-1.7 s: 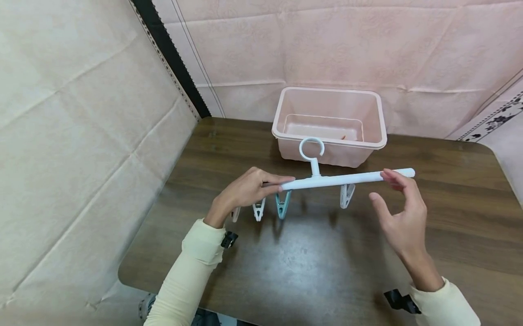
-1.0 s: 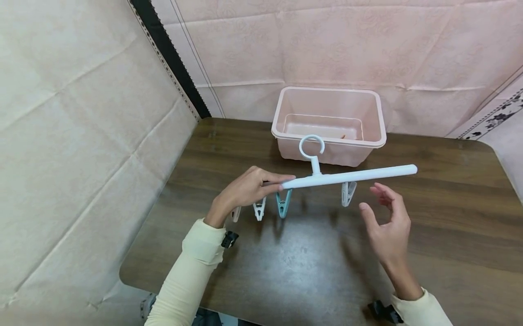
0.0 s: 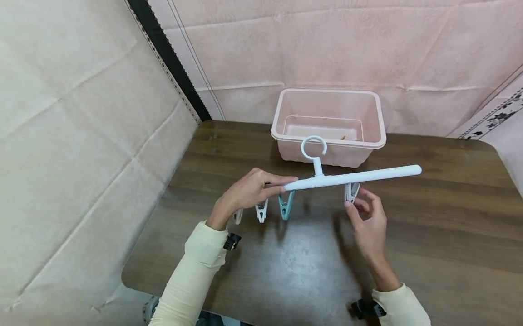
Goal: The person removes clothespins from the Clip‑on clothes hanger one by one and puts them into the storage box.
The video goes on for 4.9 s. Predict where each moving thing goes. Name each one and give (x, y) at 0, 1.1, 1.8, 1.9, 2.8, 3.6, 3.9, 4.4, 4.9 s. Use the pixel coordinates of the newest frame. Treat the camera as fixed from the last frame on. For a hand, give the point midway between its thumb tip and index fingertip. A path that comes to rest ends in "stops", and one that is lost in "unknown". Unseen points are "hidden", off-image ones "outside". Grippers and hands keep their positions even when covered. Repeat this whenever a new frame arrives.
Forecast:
pale grey clothespin: (351, 194) (362, 197) (366, 199) (367, 199) (368, 201) (371, 200) (373, 186) (376, 161) (373, 141)
right hand: (351, 197) (359, 200) (365, 199) (366, 200) (367, 201) (373, 199) (378, 186) (380, 159) (377, 137)

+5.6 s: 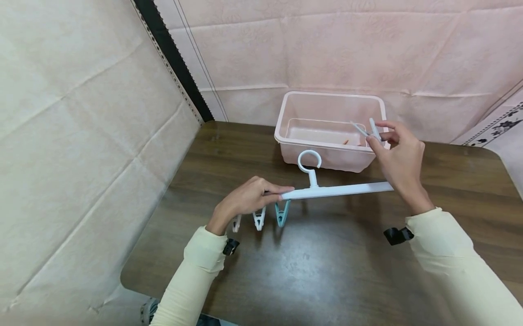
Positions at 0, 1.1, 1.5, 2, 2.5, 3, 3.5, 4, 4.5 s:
light blue clip-on hanger: (315, 192) (311, 194) (310, 195) (309, 195) (309, 196) (308, 197) (313, 201) (316, 204) (318, 206)
beige clothespin: (237, 222) (233, 225) (233, 225) (231, 226) (230, 227) (227, 225) (228, 229) stops
right hand: (372, 128) (369, 131) (368, 131) (368, 132) (372, 130) (373, 140) (350, 180) (345, 200) (346, 205)

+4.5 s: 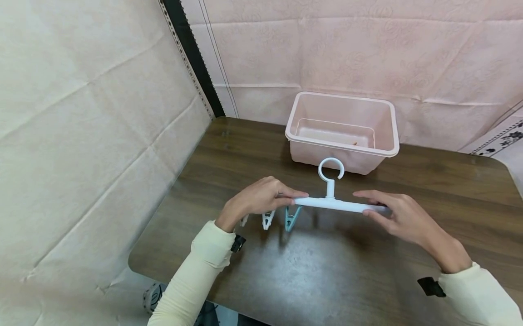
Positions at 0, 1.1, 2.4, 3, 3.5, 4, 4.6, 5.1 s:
light blue clip-on hanger: (330, 203) (340, 200) (362, 190) (364, 186) (365, 186) (365, 186) (363, 185) (358, 187)
beige clothespin: (244, 220) (250, 212) (268, 186) (269, 178) (270, 176) (275, 177) (273, 176) (269, 176)
white clothespin: (267, 219) (274, 211) (291, 192) (293, 186) (294, 185) (293, 184) (292, 183) (289, 186)
left hand: (299, 200) (294, 190) (264, 165) (266, 166) (269, 170) (274, 173) (275, 176) (267, 176)
right hand: (357, 204) (369, 206) (394, 202) (396, 199) (396, 197) (396, 201) (393, 200) (388, 201)

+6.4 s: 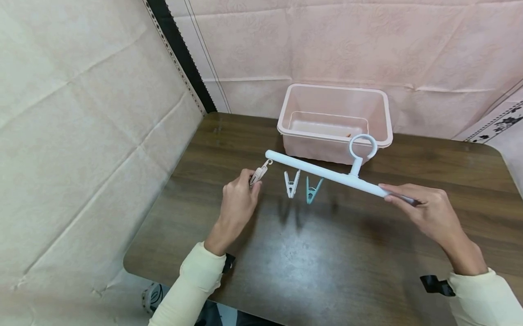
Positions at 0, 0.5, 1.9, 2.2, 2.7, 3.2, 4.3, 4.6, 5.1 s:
light blue clip-on hanger: (352, 180) (354, 180) (360, 188) (362, 189) (361, 191) (362, 191) (357, 186) stops
beige clothespin: (258, 174) (256, 167) (295, 119) (304, 114) (305, 113) (309, 118) hidden hidden hidden
white clothespin: (291, 185) (294, 184) (300, 194) (301, 194) (302, 196) (303, 196) (299, 192) stops
left hand: (256, 179) (254, 170) (292, 115) (303, 110) (304, 110) (307, 112) (323, 121) (321, 131) (317, 153)
right hand: (382, 194) (383, 193) (391, 201) (393, 201) (393, 203) (394, 203) (388, 199) stops

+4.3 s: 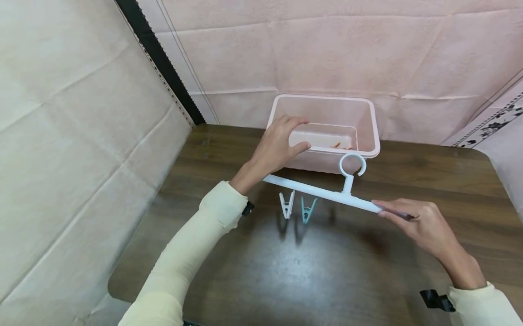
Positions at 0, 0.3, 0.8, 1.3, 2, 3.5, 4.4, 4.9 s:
white clothespin: (287, 206) (285, 205) (284, 206) (284, 200) (285, 194) (280, 195) stops
left hand: (308, 133) (305, 144) (301, 168) (290, 185) (282, 197) (279, 193) (281, 192) (276, 193)

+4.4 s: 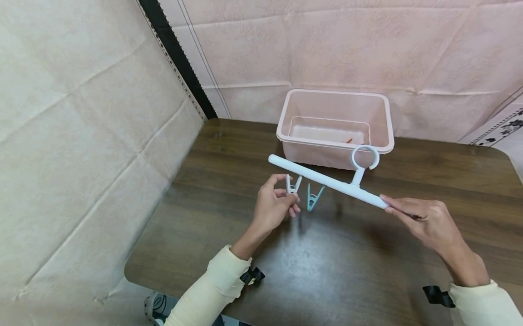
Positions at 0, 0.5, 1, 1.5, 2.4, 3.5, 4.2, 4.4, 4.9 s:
light blue clip-on hanger: (354, 190) (350, 190) (351, 191) (344, 194) (353, 186) (351, 185) (353, 187) (356, 187) (358, 191)
white clothespin: (293, 187) (289, 188) (290, 186) (289, 187) (287, 189) (287, 159) (286, 127) (282, 118) (294, 115)
left hand: (293, 186) (288, 186) (286, 189) (283, 189) (279, 194) (281, 162) (281, 127) (278, 119) (291, 114)
right hand: (385, 206) (381, 206) (382, 206) (374, 205) (380, 200) (378, 198) (382, 200) (385, 200) (389, 205)

